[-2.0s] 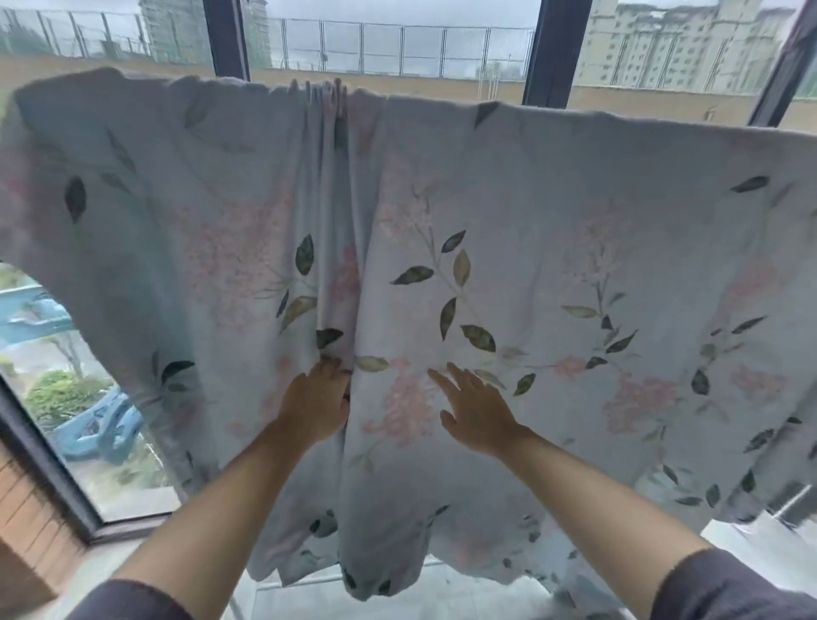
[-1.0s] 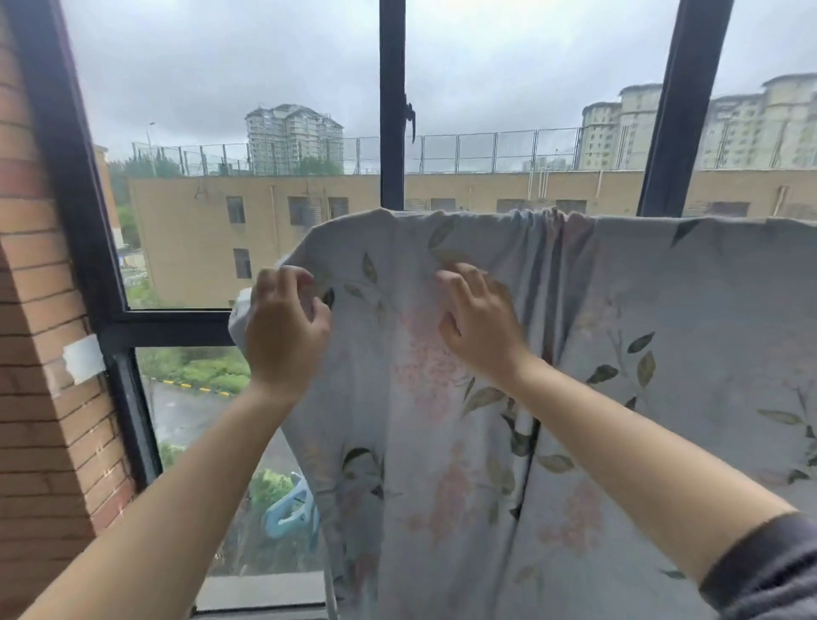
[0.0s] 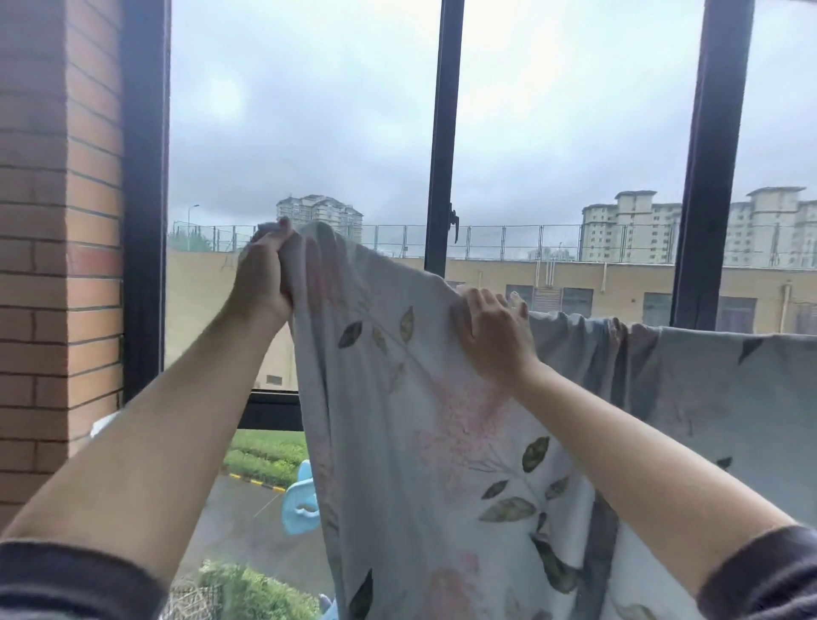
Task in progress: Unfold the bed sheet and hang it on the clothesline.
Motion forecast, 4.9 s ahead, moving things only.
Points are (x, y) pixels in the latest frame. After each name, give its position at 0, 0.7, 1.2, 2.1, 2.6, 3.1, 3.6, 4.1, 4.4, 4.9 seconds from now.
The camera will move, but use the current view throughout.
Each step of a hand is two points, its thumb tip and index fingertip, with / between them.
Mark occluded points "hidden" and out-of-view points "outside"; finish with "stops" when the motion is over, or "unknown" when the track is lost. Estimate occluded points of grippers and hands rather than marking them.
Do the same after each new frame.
floral bed sheet: (523, 460) (488, 463) (470, 459) (490, 505) (525, 524) (524, 531) (465, 516) (429, 505) (443, 504) (535, 485)
left hand: (293, 220)/(298, 231) (211, 321)/(218, 329) (243, 273)/(258, 276) (286, 294)/(304, 306) (302, 354)/(330, 332) (264, 304)/(271, 292) (176, 285)/(196, 296) (128, 329)/(142, 318) (141, 372)/(133, 367) (381, 334)/(384, 330)
right hand: (457, 303)/(459, 298) (418, 309)/(425, 321) (421, 294)/(424, 311) (300, 391)/(317, 398) (411, 374)/(414, 396) (346, 383)/(339, 394) (299, 427)/(311, 442) (351, 369)/(345, 352) (366, 353)/(358, 318) (468, 318)/(481, 327)

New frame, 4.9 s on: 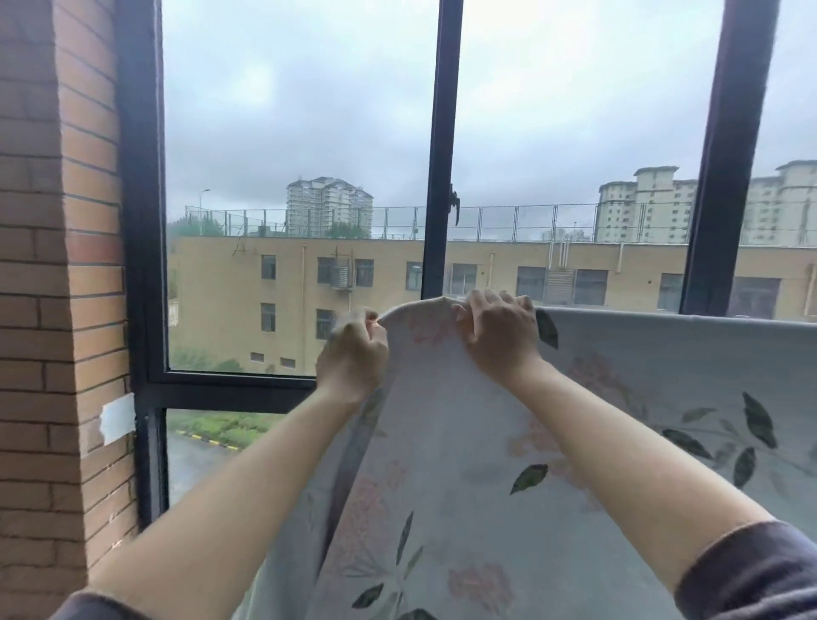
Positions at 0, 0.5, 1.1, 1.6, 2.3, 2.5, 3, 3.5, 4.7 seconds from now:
floral bed sheet: (523, 473) (641, 456) outside outside outside outside outside outside outside
left hand: (369, 322)/(374, 317) (557, 304)/(535, 321) (754, 317)/(727, 336) (808, 321)/(790, 341) outside outside outside outside outside
right hand: (460, 304)/(474, 313) (655, 311)/(659, 329) outside outside outside outside outside outside outside

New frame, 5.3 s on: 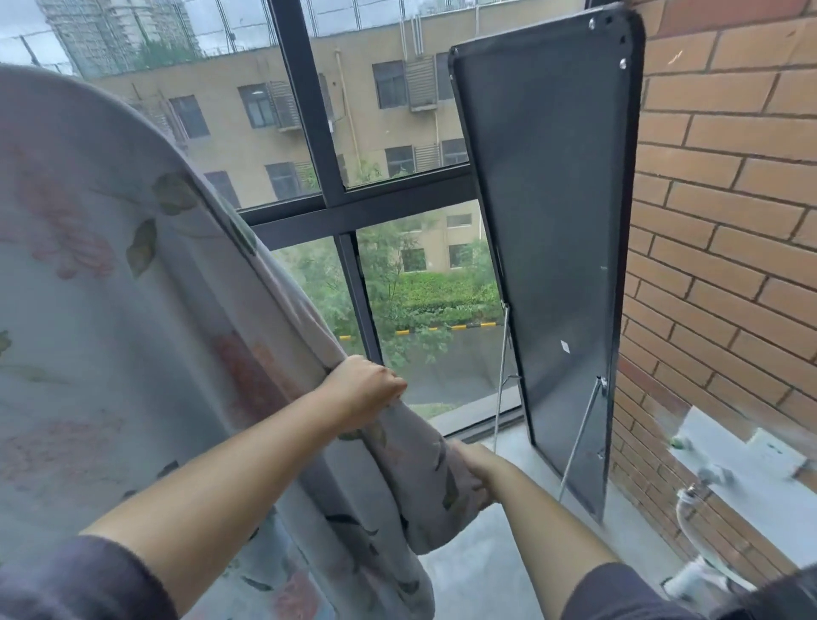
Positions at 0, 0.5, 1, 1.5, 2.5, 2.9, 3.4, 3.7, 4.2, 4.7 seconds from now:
floral bed sheet: (179, 371) (269, 412) (299, 391) (376, 416) (380, 412) (147, 450) outside (64, 346) (96, 338) (8, 444)
left hand: (378, 387)/(387, 393) (472, 449)/(470, 460) (500, 366)/(498, 369) (479, 309)/(475, 276) (520, 232)/(527, 239) (281, 204)/(286, 226) outside/(1, 41) outside outside/(6, 57) (46, 169)/outside
right hand: (444, 438)/(452, 459) (516, 488)/(514, 521) (631, 407)/(643, 395) (655, 227)/(654, 232) (530, 291)/(527, 301) (405, 307)/(411, 307) (241, 234)/(244, 257) (267, 35)/(239, 54) (238, 176)/(239, 190) (215, 301)/(242, 318)

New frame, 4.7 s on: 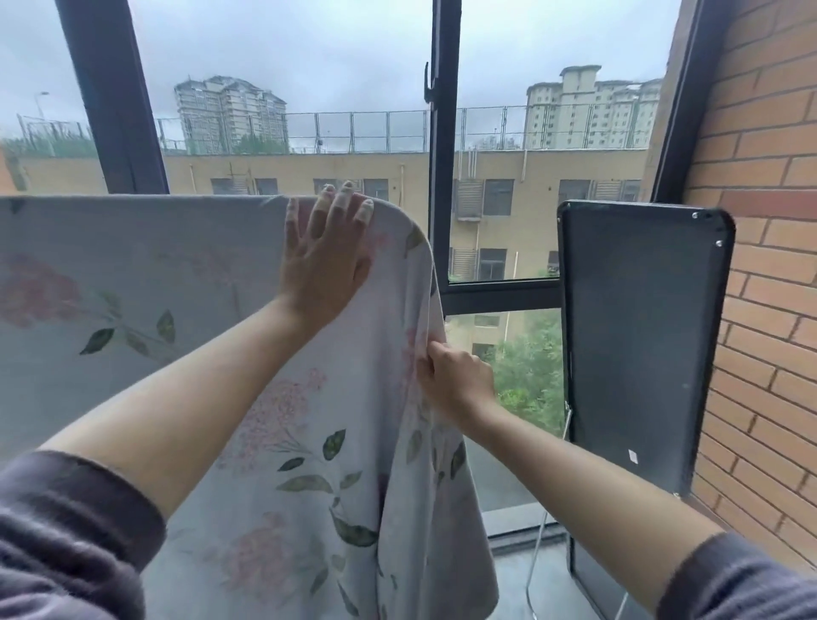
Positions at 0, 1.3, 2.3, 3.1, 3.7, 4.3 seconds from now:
floral bed sheet: (281, 422) (287, 389) (314, 430) (406, 485) (431, 482) (345, 452)
left hand: (364, 251)/(359, 204) (359, 211)/(349, 192) (454, 560)/(442, 557) (535, 506)/(528, 493) (564, 499)/(551, 491) (435, 569)/(429, 573)
right hand: (422, 350)/(433, 366) (438, 279)/(436, 300) (481, 529)/(476, 521) (642, 518)/(632, 525) (637, 568)/(640, 575) (506, 611)/(498, 614)

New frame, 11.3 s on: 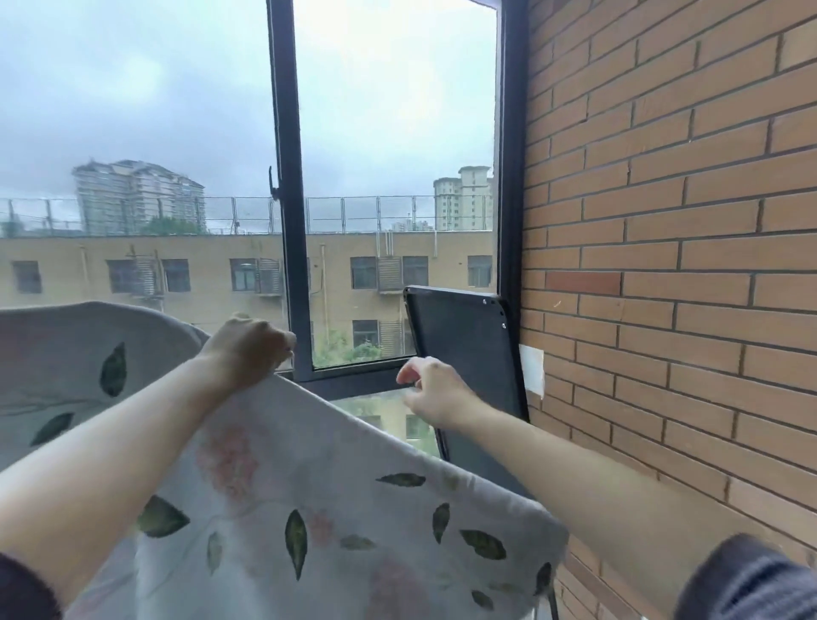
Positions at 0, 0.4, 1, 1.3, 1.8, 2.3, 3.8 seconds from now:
right hand: (409, 390)/(399, 384) (178, 350)/(183, 344) (56, 261)/(58, 294) (5, 283)/(14, 310) outside/(6, 305) (1, 292)/(36, 317) (140, 355)/(173, 378)

